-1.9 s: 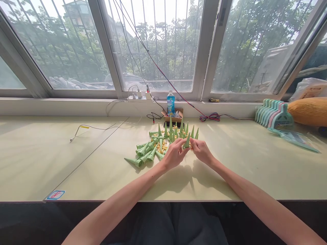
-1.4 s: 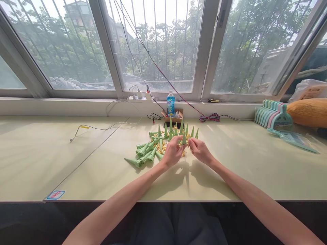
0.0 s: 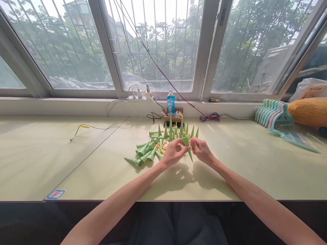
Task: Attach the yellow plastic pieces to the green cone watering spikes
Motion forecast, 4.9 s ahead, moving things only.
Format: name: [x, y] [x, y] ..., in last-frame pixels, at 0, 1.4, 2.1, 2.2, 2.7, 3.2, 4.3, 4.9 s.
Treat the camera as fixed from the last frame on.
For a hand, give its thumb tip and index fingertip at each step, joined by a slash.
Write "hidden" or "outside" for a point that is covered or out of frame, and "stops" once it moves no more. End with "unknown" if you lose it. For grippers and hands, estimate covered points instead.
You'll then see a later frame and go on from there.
green cone watering spike: [189, 149] [186, 144] [186, 140] [187, 142] [187, 139] [188, 147] [187, 149] [187, 144]
left hand: [192, 147]/[185, 148] [184, 138]/[189, 153] [190, 149]/[188, 145] [189, 148]/[189, 144] [184, 139]/[184, 138] [188, 142]/[185, 141] [187, 143]/[185, 137] [189, 148]/[189, 142]

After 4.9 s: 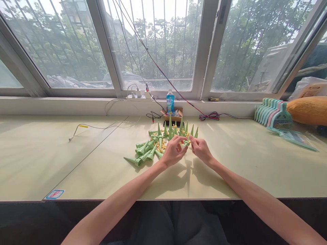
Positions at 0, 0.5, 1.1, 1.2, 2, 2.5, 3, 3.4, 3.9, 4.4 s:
green cone watering spike: [187, 143] [186, 145] [186, 146] [185, 146] [177, 139] [178, 142] [179, 146] [181, 147] [180, 148] [180, 144]
small yellow plastic piece: hidden hidden hidden hidden [183, 150] [186, 149] [187, 145] [188, 142] [187, 141] [186, 140]
left hand: [188, 147]/[189, 142] [189, 147]/[192, 145] [188, 147]/[192, 147] [189, 148]/[192, 147] [181, 142]/[181, 143] [181, 146]/[182, 146] [185, 145]/[183, 143] [177, 136]/[175, 145] [180, 137]/[180, 143] [184, 148]/[181, 148]
right hand: [190, 137]/[196, 149] [189, 137]/[195, 149] [188, 139]/[194, 151] [188, 139]/[194, 150] [184, 152]/[184, 153] [187, 149]/[189, 152] [187, 145]/[189, 149] [187, 143]/[189, 147] [187, 142]/[189, 144] [187, 141]/[188, 143]

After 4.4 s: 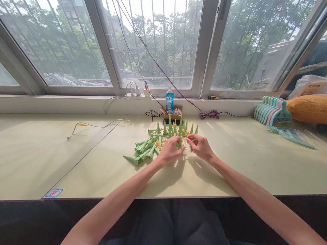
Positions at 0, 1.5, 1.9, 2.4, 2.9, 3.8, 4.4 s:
left hand: [183, 147]/[180, 146] [183, 138]/[181, 140] [183, 137]/[182, 141] [184, 138]/[182, 142] [185, 138]/[182, 142] [187, 139]/[183, 143] [188, 140]/[183, 144]
right hand: [187, 139]/[187, 142] [187, 139]/[186, 141] [186, 140]/[185, 142] [185, 142]/[183, 143] [185, 142]/[184, 143] [186, 139]/[189, 147] [185, 139]/[191, 151]

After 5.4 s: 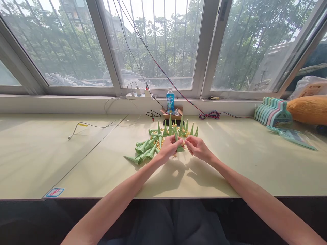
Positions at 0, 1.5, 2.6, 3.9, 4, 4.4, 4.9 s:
left hand: [186, 138]/[183, 143] [188, 141]/[184, 145] [188, 140]/[184, 146] [187, 144]/[184, 147] stops
right hand: [185, 142]/[187, 147] [185, 142]/[192, 150] [185, 141]/[192, 151] [186, 140]/[193, 152] [186, 140]/[193, 152] [185, 141]/[194, 151] [187, 137]/[193, 149]

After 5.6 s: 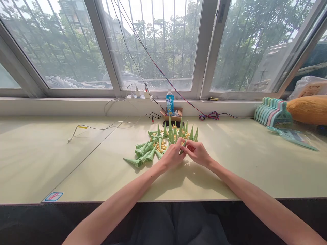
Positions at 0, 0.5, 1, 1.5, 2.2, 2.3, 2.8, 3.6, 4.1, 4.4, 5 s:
green cone watering spike: [182, 148] [186, 152] [189, 159] [189, 153] [187, 151] [188, 150] [196, 143] [196, 122] [194, 126] stops
left hand: [183, 152]/[186, 146] [187, 155]/[189, 148] [195, 164]/[194, 161] [202, 180]/[195, 185] [206, 187]/[197, 188] [207, 187]/[198, 188] [209, 183]/[201, 185] [202, 172]/[196, 177] [201, 172]/[194, 177] stops
right hand: [182, 147]/[189, 152] [186, 149]/[193, 154] [190, 149]/[199, 156] [190, 147]/[194, 155] [189, 146]/[192, 152] [191, 144]/[193, 151] [199, 134]/[201, 140] [197, 113]/[200, 118] [194, 118]/[198, 124] [194, 119]/[199, 124] [194, 120]/[196, 122]

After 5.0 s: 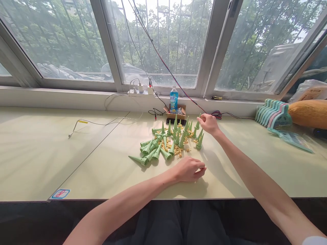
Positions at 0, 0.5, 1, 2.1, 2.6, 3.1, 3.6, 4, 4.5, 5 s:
green cone watering spike: [182, 140] [182, 140] [182, 140] [182, 140] [182, 140] [181, 139] [190, 135] stops
left hand: [203, 169]/[197, 174] [204, 169]/[197, 174] [204, 170]/[197, 175] [206, 173]/[197, 178] [197, 156]/[194, 163] [181, 143]/[179, 144] [189, 141]/[187, 145] [188, 141]/[185, 143] [176, 138]/[175, 139] [177, 137]/[176, 138]
right hand: [198, 118]/[199, 121] [193, 145]/[195, 149] [194, 146]/[193, 148] [194, 147]/[189, 148] [194, 149]/[190, 146] [195, 149]/[192, 146] [194, 147]/[191, 146] [192, 150]/[188, 149] [189, 151]/[185, 147] [187, 150]/[185, 149]

